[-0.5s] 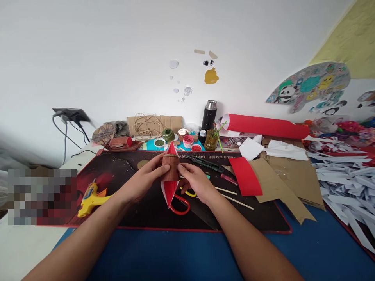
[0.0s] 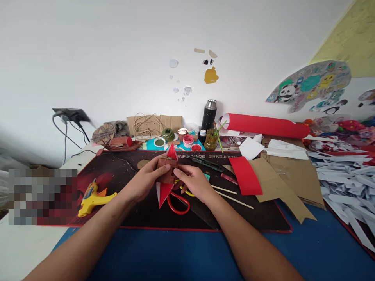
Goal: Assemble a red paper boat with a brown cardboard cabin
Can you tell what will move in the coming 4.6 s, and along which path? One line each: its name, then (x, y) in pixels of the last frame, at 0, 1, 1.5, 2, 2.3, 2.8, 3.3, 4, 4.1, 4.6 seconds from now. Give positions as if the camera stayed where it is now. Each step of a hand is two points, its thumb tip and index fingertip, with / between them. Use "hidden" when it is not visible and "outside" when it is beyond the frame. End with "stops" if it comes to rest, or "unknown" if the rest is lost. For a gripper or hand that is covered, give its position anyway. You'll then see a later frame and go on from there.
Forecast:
left hand: (173, 163)/(175, 156) (170, 164)/(167, 150) (174, 167)/(173, 159) (175, 166)/(173, 161) (177, 167)/(175, 162) (176, 167)/(174, 162) (176, 169)/(173, 160) (172, 167)/(171, 160) stops
right hand: (172, 169)/(166, 168) (178, 162)/(177, 160) (178, 166)/(174, 162) (178, 167)/(174, 160) (178, 167)/(173, 160) (178, 167)/(172, 159) (178, 168)/(174, 156) (177, 169)/(173, 159) stops

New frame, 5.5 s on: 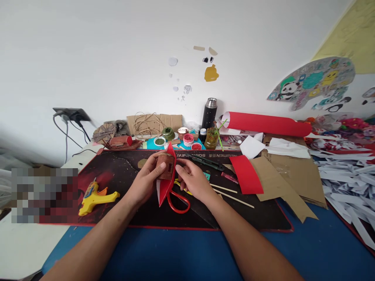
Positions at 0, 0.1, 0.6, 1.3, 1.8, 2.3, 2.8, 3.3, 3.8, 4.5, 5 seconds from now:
red paper boat with brown cardboard cabin: (166, 173) (167, 174) (168, 174) (172, 168) (172, 171) (171, 172) (159, 164) (164, 158) (164, 156) stops
small brown cardboard piece: (142, 163) (142, 163) (142, 163) (142, 163) (142, 163) (142, 163) (142, 163) (142, 163) (142, 163) (145, 164) (135, 160)
left hand: (167, 162)/(167, 154) (168, 163)/(168, 153) (166, 162)/(168, 150) (163, 162)/(166, 146) (163, 165)/(165, 149) (164, 164)/(167, 151) (162, 158)/(160, 146) (171, 152)/(167, 149) (170, 150)/(166, 152) (147, 165)/(148, 163) (140, 160)/(140, 157)
right hand: (174, 165)/(173, 162) (173, 167)/(171, 163) (173, 166)/(172, 163) (177, 161)/(177, 171) (177, 164)/(181, 175) (175, 165)/(175, 172) (175, 163)/(171, 163) (176, 162)/(173, 162) (175, 163)/(172, 163) (174, 168)/(174, 174) (175, 170)/(173, 176)

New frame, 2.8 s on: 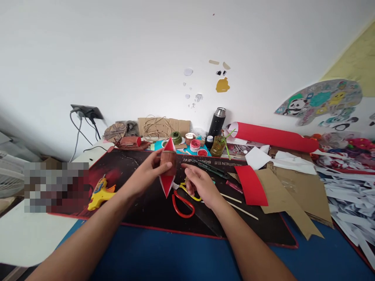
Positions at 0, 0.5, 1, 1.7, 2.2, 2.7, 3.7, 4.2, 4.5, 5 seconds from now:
red paper boat with brown cardboard cabin: (168, 166) (171, 161) (171, 159) (173, 156) stops
small brown cardboard piece: (151, 165) (151, 165) (151, 165) (152, 165) (145, 161) (175, 172) (181, 169) (164, 156) (167, 194) (167, 206)
yellow hot glue gun: (101, 194) (101, 194) (101, 194) (101, 194) (101, 194) (101, 194) (101, 194) (101, 194) (101, 194) (89, 195)
left hand: (173, 161)/(170, 149) (180, 156)/(175, 153) (178, 154)/(173, 156) (154, 166)/(155, 165) (148, 161)/(149, 158) (177, 175)/(181, 171) (185, 165)/(180, 165) (165, 158)/(163, 149) (175, 205)/(181, 178) (174, 241)/(189, 196)
right hand: (184, 167)/(179, 166) (186, 166)/(180, 166) (185, 167)/(180, 167) (183, 172)/(181, 178) (182, 174)/(180, 179) (182, 173)/(180, 175) (184, 175)/(181, 175) (178, 176)/(175, 177) (151, 187)/(154, 180) (106, 207)/(117, 189)

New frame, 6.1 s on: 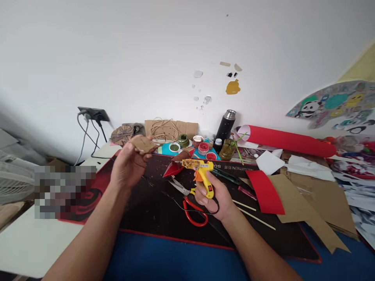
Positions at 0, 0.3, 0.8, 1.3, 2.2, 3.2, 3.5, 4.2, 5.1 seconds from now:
small brown cardboard piece: (144, 144) (166, 158) (179, 168) (180, 170) (179, 169) (178, 166) (177, 165) (175, 164) (175, 162)
yellow hot glue gun: (200, 170) (213, 170) (209, 173) (209, 173) (210, 174) (212, 172) (212, 172) (212, 173) (207, 175)
left hand: (133, 143)/(140, 136) (162, 159)/(162, 150) (178, 174)/(177, 159) (179, 177)/(177, 162) (178, 176)/(176, 161) (177, 173)/(174, 159) (176, 173)/(172, 158) (175, 171)/(171, 156) (177, 171)/(170, 154)
right hand: (206, 171)/(198, 181) (210, 167)/(199, 175) (201, 172)/(193, 184) (200, 172)/(195, 186) (199, 172)/(197, 188) (200, 170)/(200, 187) (200, 171)/(200, 187) (200, 171)/(201, 188) (196, 176)/(195, 192)

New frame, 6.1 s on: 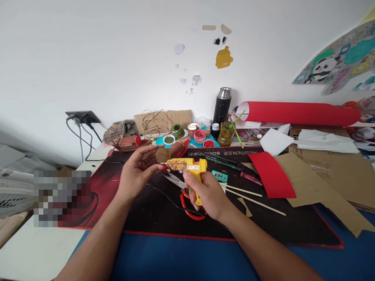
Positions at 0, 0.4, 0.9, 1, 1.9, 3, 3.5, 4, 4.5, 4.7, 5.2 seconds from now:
left hand: (166, 165)/(159, 148) (166, 165)/(159, 148) (166, 165)/(159, 148) (166, 165)/(159, 148) (163, 164)/(155, 147) (160, 163)/(151, 145) (159, 162)/(150, 145) (160, 162)/(151, 146) (162, 163)/(153, 146) (164, 165)/(155, 147) (166, 165)/(159, 148)

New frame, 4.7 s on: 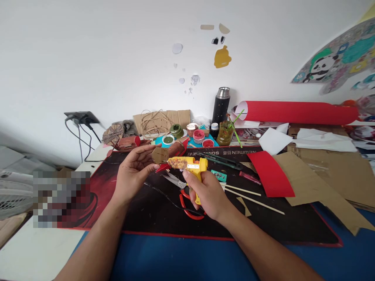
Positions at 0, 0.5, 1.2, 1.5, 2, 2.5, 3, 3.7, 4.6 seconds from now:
small brown cardboard piece: (160, 155) (161, 156) (160, 156) (158, 154) (157, 153) (157, 153) (157, 154) (107, 149) (103, 163)
yellow hot glue gun: (192, 167) (191, 168) (193, 167) (194, 166) (194, 166) (194, 166) (194, 166) (174, 183) (109, 210)
left hand: (163, 165)/(154, 147) (165, 165)/(157, 148) (163, 165)/(155, 147) (160, 164)/(152, 147) (158, 162)/(149, 146) (159, 162)/(149, 146) (159, 163)/(150, 146) (104, 155)/(91, 140) (117, 169)/(83, 145)
right hand: (179, 169)/(189, 189) (178, 171)/(187, 192) (180, 168)/(189, 188) (181, 168)/(189, 186) (181, 169)/(190, 188) (180, 168)/(189, 189) (180, 167)/(189, 186) (168, 187)/(180, 199) (138, 177)/(140, 181)

